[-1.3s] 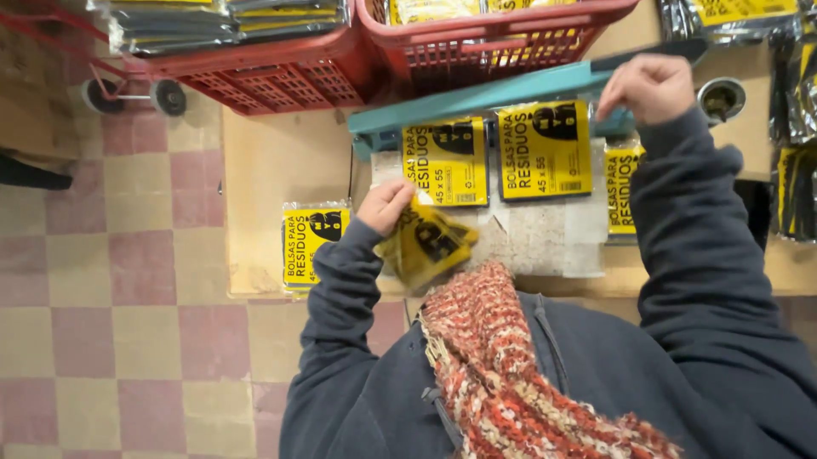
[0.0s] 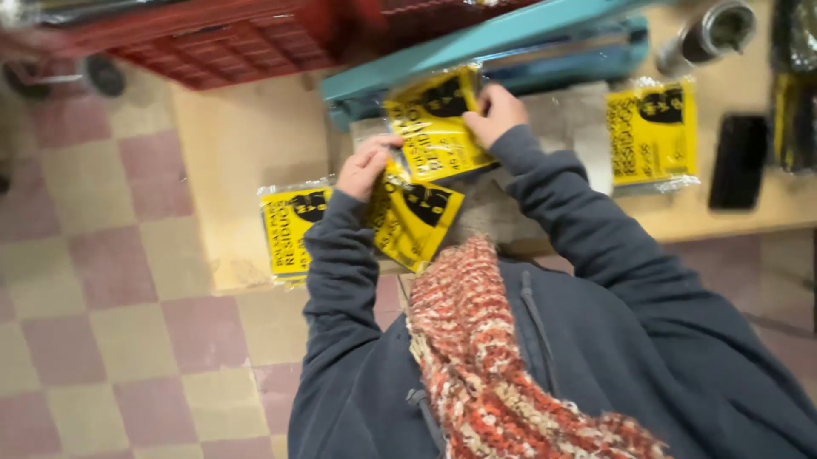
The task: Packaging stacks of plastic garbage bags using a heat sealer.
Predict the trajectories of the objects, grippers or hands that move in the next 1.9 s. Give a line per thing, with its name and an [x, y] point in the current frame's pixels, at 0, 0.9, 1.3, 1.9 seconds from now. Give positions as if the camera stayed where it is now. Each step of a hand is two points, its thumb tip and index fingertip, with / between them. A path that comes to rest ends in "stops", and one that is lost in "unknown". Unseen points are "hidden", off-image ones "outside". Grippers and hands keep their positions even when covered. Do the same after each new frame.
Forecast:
yellow garbage bag pack: [438, 124] [605, 133] stops
yellow garbage bag pack: [415, 221] [433, 184] [435, 210] [396, 135]
yellow garbage bag pack: hidden hidden [438, 153] [505, 112]
left hand: [384, 154]/[395, 159] [380, 147]/[390, 146] [387, 177]/[380, 170] [340, 122]/[329, 122]
right hand: [472, 110]/[488, 106] [483, 153]/[473, 140] [475, 146]/[473, 143] [553, 62]/[561, 54]

